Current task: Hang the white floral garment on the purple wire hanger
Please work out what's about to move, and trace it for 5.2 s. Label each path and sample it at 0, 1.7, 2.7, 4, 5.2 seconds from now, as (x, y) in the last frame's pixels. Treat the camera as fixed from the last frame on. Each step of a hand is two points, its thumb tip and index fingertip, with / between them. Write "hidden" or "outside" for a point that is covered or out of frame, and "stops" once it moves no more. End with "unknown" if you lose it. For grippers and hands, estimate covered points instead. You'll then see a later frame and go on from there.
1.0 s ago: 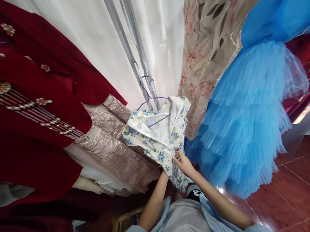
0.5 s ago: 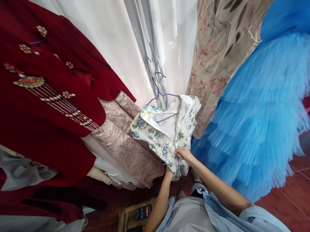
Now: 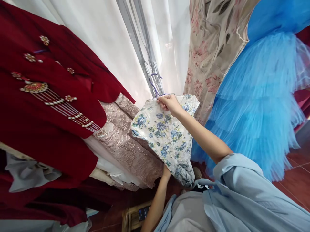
white floral garment: (167, 134) (176, 142) (168, 146) (163, 132) (179, 134)
purple wire hanger: (159, 95) (159, 95) (159, 95) (156, 100) (170, 91)
left hand: (172, 158)/(173, 156) (157, 129)/(163, 133) (147, 149)/(148, 150) (142, 109)/(141, 113) (197, 87)/(195, 91)
right hand: (157, 97)/(158, 103) (160, 153)/(162, 154) unknown

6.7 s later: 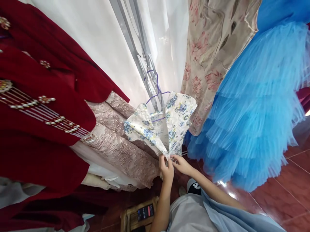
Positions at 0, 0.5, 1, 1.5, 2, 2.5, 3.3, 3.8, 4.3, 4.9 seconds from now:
white floral garment: (164, 126) (166, 129) (169, 122) (169, 125) (169, 126) (165, 129) (167, 124) (164, 128) (185, 142) (201, 148)
left hand: (167, 159)/(166, 155) (176, 168)/(176, 160) (184, 168)/(184, 164) (188, 168)/(188, 168) (182, 167)/(184, 166) (161, 109)/(164, 108) (162, 93)/(161, 97) (109, 101)/(115, 105) (159, 124)/(164, 130) (179, 159)/(178, 156)
right hand: (171, 161)/(170, 161) (177, 163)/(180, 167) (179, 160)/(181, 165) (158, 110)/(161, 114) (159, 101)/(160, 108) (161, 107)/(164, 114) (162, 116)/(164, 122) (170, 150)/(173, 155) (169, 154)/(166, 145) (201, 111)/(201, 114)

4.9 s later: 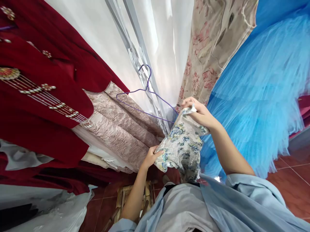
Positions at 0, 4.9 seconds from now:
white floral garment: (183, 145) (157, 127)
right hand: (184, 111)/(185, 113) (161, 144)/(162, 149)

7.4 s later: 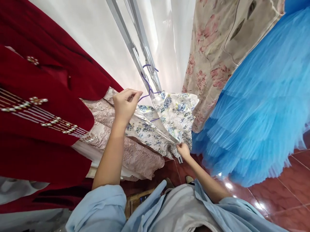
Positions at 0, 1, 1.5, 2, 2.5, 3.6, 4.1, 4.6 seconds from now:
white floral garment: (165, 122) (191, 148) (186, 143) (146, 148) (152, 128) hidden hidden (167, 133)
purple wire hanger: (151, 99) (151, 99) (151, 99) (151, 99) (151, 99) hidden hidden (160, 103)
left hand: (140, 91)/(139, 96) (187, 158)/(185, 158) (158, 155)/(156, 157) (105, 146)/(109, 148) (117, 92)/(115, 81) unknown
right hand: (176, 144)/(178, 148) (197, 156)/(204, 158) (184, 98)/(183, 99) (157, 99)/(163, 106) (173, 93)/(182, 99) (191, 161)/(178, 151) (207, 165)/(199, 164) (176, 156)/(176, 156)

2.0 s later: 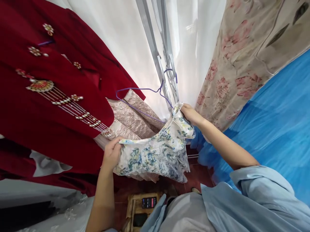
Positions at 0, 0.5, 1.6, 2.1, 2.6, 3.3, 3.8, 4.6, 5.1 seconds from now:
white floral garment: (157, 151) (165, 132) hidden hidden (179, 139) (181, 139) (176, 141) (181, 151) (183, 131)
purple wire hanger: (153, 99) (153, 99) hidden hidden (180, 110) stops
left hand: (122, 143)/(124, 145) (137, 94)/(137, 84) unknown
right hand: (175, 104)/(179, 111) (192, 100)/(201, 106) (205, 174)/(190, 160) (221, 182)/(211, 179) (186, 164)/(186, 164) (184, 177)/(188, 184) (177, 125)/(177, 128) (177, 118)/(177, 126) (179, 142)/(182, 148)

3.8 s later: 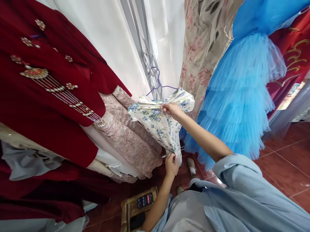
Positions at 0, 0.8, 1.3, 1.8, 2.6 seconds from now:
white floral garment: (164, 122) (168, 123) (168, 112) (156, 127) (186, 150)
left hand: (176, 156)/(176, 161) (165, 94)/(164, 95) (161, 85)/(160, 87) (119, 99)/(121, 109) (175, 152)/(172, 155)
right hand: (163, 107)/(163, 110) (162, 99)/(163, 105) (166, 125)/(169, 129) (169, 145)/(169, 147) (191, 130)/(191, 134)

